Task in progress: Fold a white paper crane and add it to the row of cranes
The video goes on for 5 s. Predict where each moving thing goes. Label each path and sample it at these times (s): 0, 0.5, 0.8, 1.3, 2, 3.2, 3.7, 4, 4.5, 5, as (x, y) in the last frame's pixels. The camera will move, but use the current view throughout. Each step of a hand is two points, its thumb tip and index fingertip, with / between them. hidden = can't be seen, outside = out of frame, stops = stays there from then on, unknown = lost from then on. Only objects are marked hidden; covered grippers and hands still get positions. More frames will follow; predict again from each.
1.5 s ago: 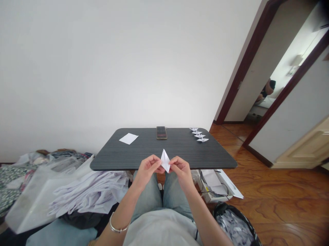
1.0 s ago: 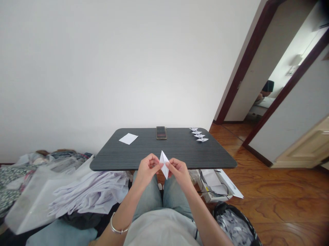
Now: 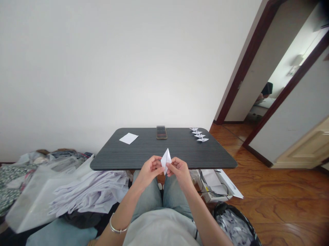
left hand: (166, 168)/(164, 161) (169, 166)/(167, 173) (171, 167)/(171, 174) (171, 170)/(169, 178) (173, 166)/(173, 172) (170, 165)/(172, 173) (173, 168)/(172, 171) (171, 171)/(171, 163) (168, 166)/(168, 181) (167, 169)/(168, 177)
right hand: (166, 163)/(169, 166) (169, 160)/(172, 166) (170, 160)/(172, 165) (174, 155)/(176, 162) (173, 156)/(175, 164) (175, 156)/(176, 163) (176, 155)/(177, 162) (177, 154)/(178, 162) stops

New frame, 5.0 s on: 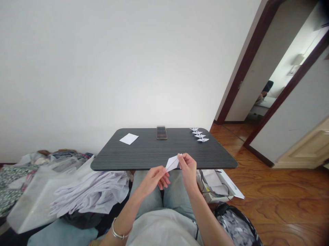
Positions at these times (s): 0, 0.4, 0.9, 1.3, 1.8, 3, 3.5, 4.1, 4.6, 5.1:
partly folded white paper crane: (172, 163) (172, 162) (173, 162) (168, 158) (161, 163) (163, 165) (165, 165) (165, 167) stops
left hand: (167, 169)/(169, 178) (167, 168)/(168, 176) (170, 170)/(170, 178) (155, 157)/(165, 165) (159, 160)/(157, 158) (160, 162)/(160, 155) (164, 169)/(165, 160) (163, 170)/(165, 162) (163, 170)/(166, 162) (165, 166)/(168, 164)
right hand: (179, 154)/(180, 162) (179, 154)/(181, 161) (180, 154)/(181, 160) (173, 162)/(173, 162) (172, 164)/(167, 165) (169, 165)/(169, 160) (171, 162)/(169, 162) (170, 166)/(168, 161) (171, 171)/(168, 166) (169, 167)/(167, 165)

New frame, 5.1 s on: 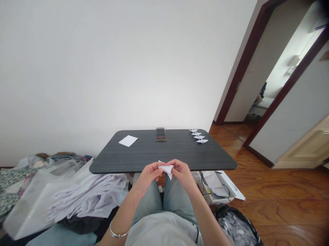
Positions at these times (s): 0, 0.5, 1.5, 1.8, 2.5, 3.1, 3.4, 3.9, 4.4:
partly folded white paper crane: (167, 169) (166, 170) (166, 168) (165, 168) (165, 163) stops
left hand: (164, 168)/(168, 166) (163, 167)/(167, 166) (166, 174)/(169, 163) (166, 176)/(169, 162) (162, 164)/(165, 158) (163, 165)/(163, 163) (165, 165)/(163, 163) (162, 165)/(165, 160) (162, 162)/(164, 160)
right hand: (169, 169)/(167, 167) (168, 168)/(165, 168) (169, 167)/(166, 167) (168, 167)/(167, 167) (169, 165)/(168, 157) (168, 167)/(166, 167) (168, 167)/(167, 169) (169, 167)/(167, 166) (171, 165)/(167, 165)

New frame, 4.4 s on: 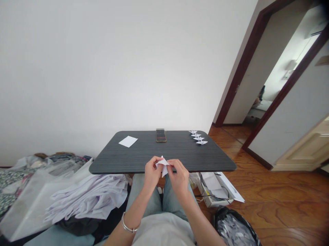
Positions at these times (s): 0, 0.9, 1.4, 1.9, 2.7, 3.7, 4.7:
left hand: (162, 163)/(164, 161) (161, 163)/(163, 163) (162, 163)/(163, 163) (159, 161)/(159, 166) (159, 160)/(160, 164) (166, 165)/(167, 157) (163, 162)/(165, 156)
right hand: (170, 165)/(167, 166) (169, 163)/(166, 161) (169, 164)/(166, 159) (167, 162)/(165, 159) (165, 164)/(166, 157) (165, 165)/(167, 158) (164, 166)/(165, 161)

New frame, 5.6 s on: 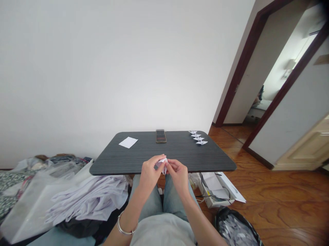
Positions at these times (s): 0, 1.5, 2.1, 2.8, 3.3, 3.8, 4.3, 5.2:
left hand: (164, 162)/(166, 157) (163, 163)/(166, 159) (159, 164)/(165, 160) (164, 166)/(167, 165) (165, 168)/(168, 168) (164, 166)/(170, 165) (160, 162)/(159, 156) (167, 166)/(166, 158)

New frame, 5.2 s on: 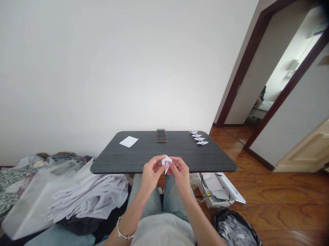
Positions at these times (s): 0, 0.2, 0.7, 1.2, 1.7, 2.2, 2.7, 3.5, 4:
partly folded white paper crane: (167, 163) (167, 163) (166, 163) (167, 164) (169, 165) (170, 165) (170, 167) stops
left hand: (167, 166)/(167, 158) (166, 166)/(167, 158) (167, 165)/(166, 158) (167, 167)/(168, 159) (168, 169)/(170, 159) (165, 160)/(170, 160) (169, 164)/(169, 163) (172, 171)/(170, 163) (171, 170)/(170, 164)
right hand: (170, 161)/(169, 160) (170, 162)/(169, 159) (172, 161)/(170, 159) (171, 165)/(168, 162) (171, 166)/(168, 162) (171, 163)/(170, 162) (171, 164)/(169, 162) (178, 162)/(170, 163) (175, 163)/(171, 166)

